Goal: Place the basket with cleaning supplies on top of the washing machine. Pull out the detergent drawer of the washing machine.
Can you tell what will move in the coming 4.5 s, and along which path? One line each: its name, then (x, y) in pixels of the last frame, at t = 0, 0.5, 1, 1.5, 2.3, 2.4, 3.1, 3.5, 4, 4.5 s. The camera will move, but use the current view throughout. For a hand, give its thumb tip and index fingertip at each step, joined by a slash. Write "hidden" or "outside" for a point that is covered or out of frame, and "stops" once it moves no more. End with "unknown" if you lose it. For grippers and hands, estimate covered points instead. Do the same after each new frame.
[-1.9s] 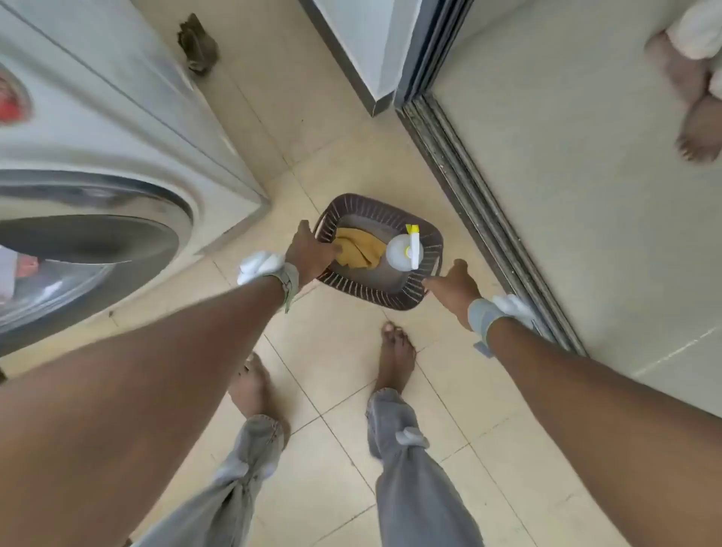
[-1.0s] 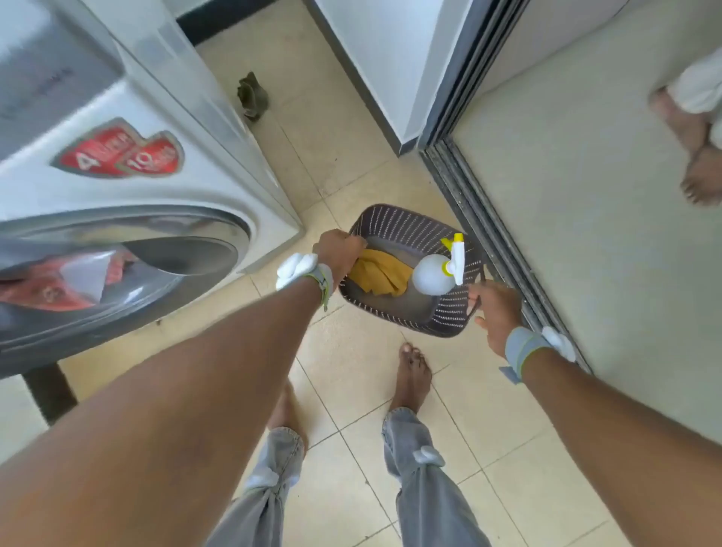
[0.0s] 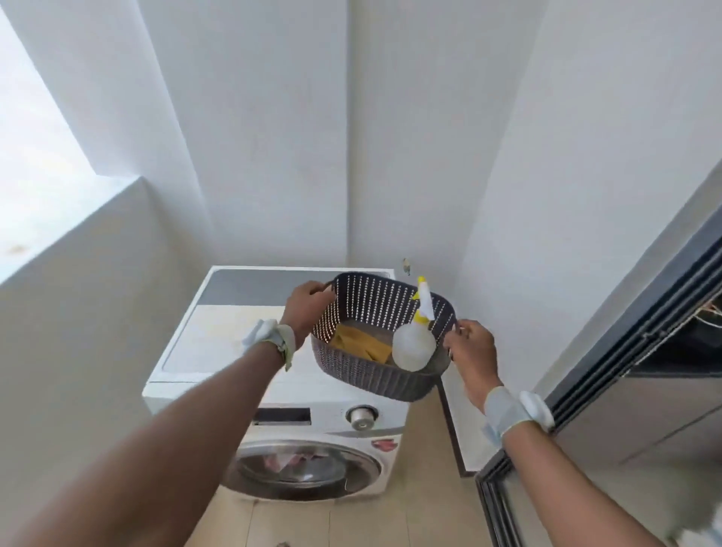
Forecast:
dark perforated plastic basket: (381, 336) (330, 312) stops
white spray bottle with yellow nozzle: (415, 336) (369, 313) stops
mustard yellow cloth: (361, 344) (312, 323) stops
white detergent drawer with blue insert: (200, 413) (200, 413) (200, 413) (193, 410) (174, 445) (170, 447) (176, 453) (161, 462) (102, 496) (100, 335)
left hand: (336, 299)/(337, 299) (256, 299)/(251, 298) (157, 369)/(168, 366) (140, 383)/(166, 409) (119, 438)/(167, 473) (129, 432)/(157, 472) (151, 443)/(154, 473) (135, 452)/(140, 481) (37, 527)/(68, 545) (75, 338)/(97, 362)
right hand: (452, 340)/(451, 340) (340, 311)/(342, 291) (243, 346)/(240, 331) (205, 388)/(210, 367) (204, 411)/(198, 401) (203, 421)/(191, 414) (194, 433)/(200, 422) (160, 429)/(170, 436) (170, 426)/(160, 440) (129, 331)/(130, 332)

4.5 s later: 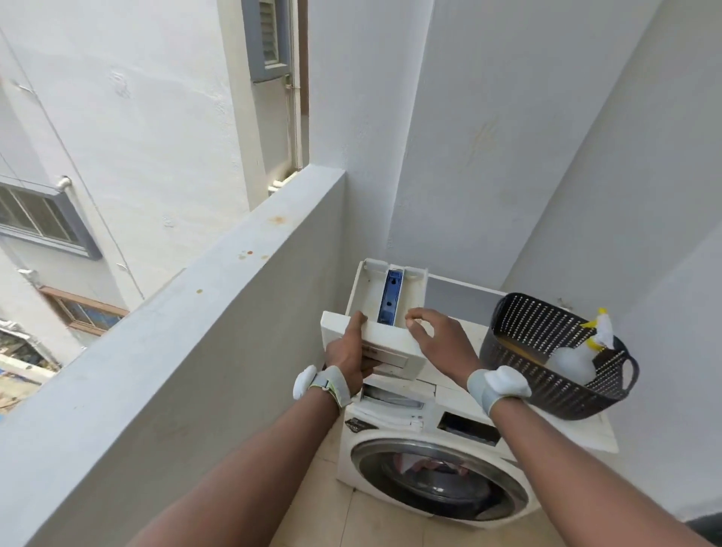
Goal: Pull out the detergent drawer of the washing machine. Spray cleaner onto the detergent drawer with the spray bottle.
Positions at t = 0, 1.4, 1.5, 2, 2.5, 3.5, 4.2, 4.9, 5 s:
white spray bottle with yellow nozzle: (579, 358) (574, 356) (575, 356) (566, 359) (556, 281) (416, 242) (416, 233) (428, 202) (430, 204)
white detergent drawer with blue insert: (378, 319) (436, 307) (438, 308) (442, 303) (412, 222) (356, 183) (342, 183) (330, 173) (330, 175)
left hand: (370, 319)/(367, 341) (437, 288)/(424, 314) (440, 287)/(427, 315) (419, 285)/(425, 308) (376, 202)/(404, 220) (318, 158)/(353, 177) (374, 189)/(354, 187) (341, 220)/(324, 200) (341, 220)/(324, 199)
right hand: (411, 324)/(405, 323) (573, 350)/(589, 349) (574, 348)/(589, 346) (571, 337)/(585, 331) (559, 226)/(549, 237) (386, 160)/(386, 188) (391, 147)/(392, 180) (401, 122)/(403, 151) (403, 124)/(405, 153)

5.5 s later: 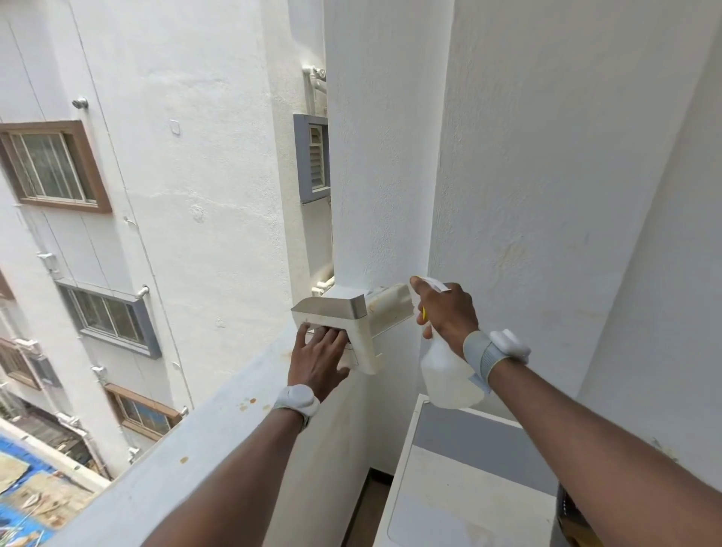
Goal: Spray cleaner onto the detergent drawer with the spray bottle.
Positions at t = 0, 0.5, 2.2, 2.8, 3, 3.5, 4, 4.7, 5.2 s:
white spray bottle with yellow nozzle: (449, 359) (450, 372) (501, 382) (449, 464) (452, 518) outside outside outside outside
white detergent drawer with blue insert: (350, 323) (350, 309) (345, 331) (366, 326) (360, 360) (357, 465) (344, 517) outside (446, 466)
left hand: (342, 374)/(341, 342) (364, 318)/(345, 315) (312, 336)/(335, 349) (337, 291)/(356, 307) (342, 322)/(349, 337) (352, 429)/(359, 437) (335, 486)/(346, 498) (369, 531)/(379, 539) (441, 443)/(446, 443)
right hand: (413, 278)/(419, 303) (407, 294)/(417, 325) (426, 293)/(435, 311) (394, 377)/(411, 403) (410, 417)/(426, 449) outside outside outside (682, 425)/(712, 464)

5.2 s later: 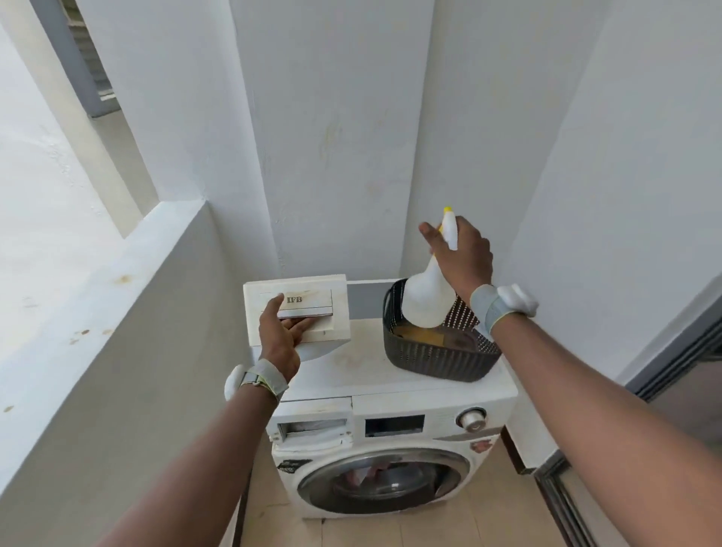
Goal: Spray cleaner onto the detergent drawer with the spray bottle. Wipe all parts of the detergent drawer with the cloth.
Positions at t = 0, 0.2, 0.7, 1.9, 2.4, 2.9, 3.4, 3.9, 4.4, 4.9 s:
white spray bottle with yellow nozzle: (432, 282) (455, 280) (467, 329) stops
mustard yellow cloth: (420, 335) (420, 335) (420, 335) (410, 282) (339, 269) (331, 253) (319, 255) (298, 245) (315, 260) (349, 258)
white detergent drawer with blue insert: (298, 314) (308, 304) (329, 297) (326, 307) (326, 307) (326, 307) (326, 307) (326, 307) (326, 307) (320, 306)
left hand: (287, 296)/(295, 297) (301, 287)/(304, 287) (315, 289)/(320, 293) (336, 275)/(336, 298) (307, 242)/(346, 262) (318, 252)/(317, 255) (293, 235)/(299, 236) (295, 239)/(301, 226) (306, 248)/(304, 244) (306, 317)/(299, 292)
right hand: (425, 219)/(445, 242) (443, 231)/(462, 237) (459, 311)/(476, 295) (393, 255)/(408, 268) (345, 242)/(340, 241) (346, 228)/(353, 225) (338, 245)/(333, 257) (313, 253)/(328, 230) (327, 247)/(322, 249) (361, 274)/(356, 258)

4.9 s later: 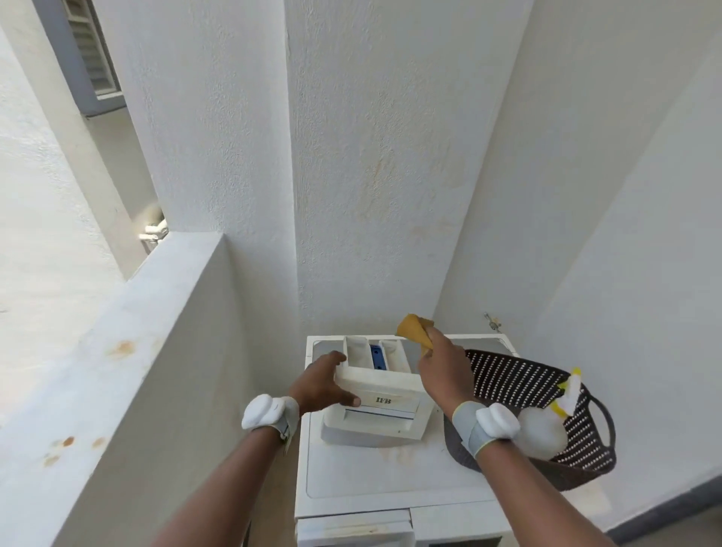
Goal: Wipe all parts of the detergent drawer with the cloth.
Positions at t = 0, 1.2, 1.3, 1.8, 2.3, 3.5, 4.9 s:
mustard yellow cloth: (415, 330) (408, 370) (385, 375) (410, 366) (391, 372) (374, 380) (405, 384)
white detergent drawer with blue insert: (378, 392) (360, 390) (352, 390) (352, 392) (345, 393) (345, 392) (359, 397)
left hand: (358, 405)/(344, 364) (354, 416)/(342, 395) (348, 417)/(339, 399) (352, 416)/(340, 392) (350, 420)/(343, 392) (351, 416)/(342, 388) (353, 364)/(355, 368)
right hand: (432, 354)/(422, 331) (382, 379)/(390, 363) (353, 389)/(361, 374) (385, 372)/(393, 356) (369, 384)/(378, 363) (357, 401)/(357, 366) (419, 387)/(414, 391)

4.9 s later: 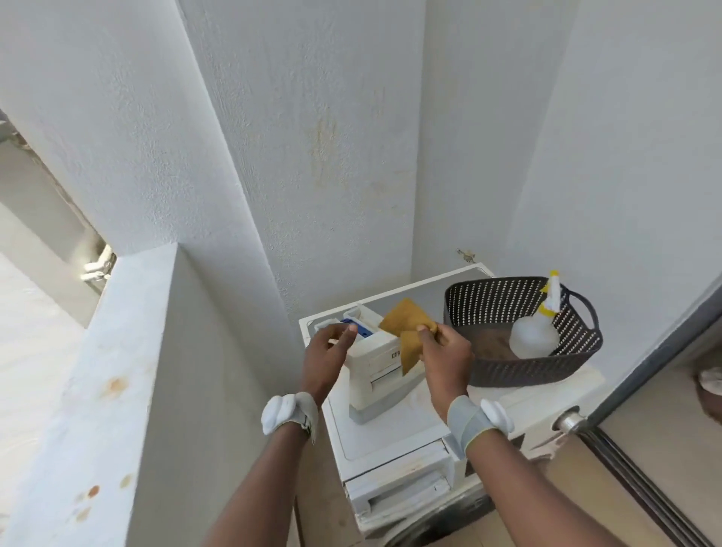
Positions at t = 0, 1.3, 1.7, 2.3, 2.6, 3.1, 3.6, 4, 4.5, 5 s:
mustard yellow cloth: (408, 330) (374, 312) (398, 357) (389, 338) (414, 385) (418, 385) (381, 318) (395, 356) (366, 323) (367, 323)
white detergent drawer with blue insert: (370, 355) (351, 355) (360, 354) (356, 356) (367, 358) (365, 358) (359, 357) (358, 357) (341, 372) (341, 372)
left hand: (355, 328)/(357, 332) (358, 330)/(367, 351) (361, 331)/(374, 352) (365, 331)/(370, 347) (365, 329)/(372, 348) (363, 330)/(371, 346) (360, 333)/(371, 342) (364, 338)/(373, 352) (356, 349)/(361, 357) (354, 367)/(362, 365)
right hand: (422, 329)/(418, 334) (369, 315)/(371, 311) (398, 378)/(389, 357) (377, 347)/(381, 331) (401, 415)/(401, 381) (409, 398)/(408, 379) (380, 325)/(379, 316) (391, 386)/(385, 357) (362, 339)/(354, 336) (364, 343)/(357, 333)

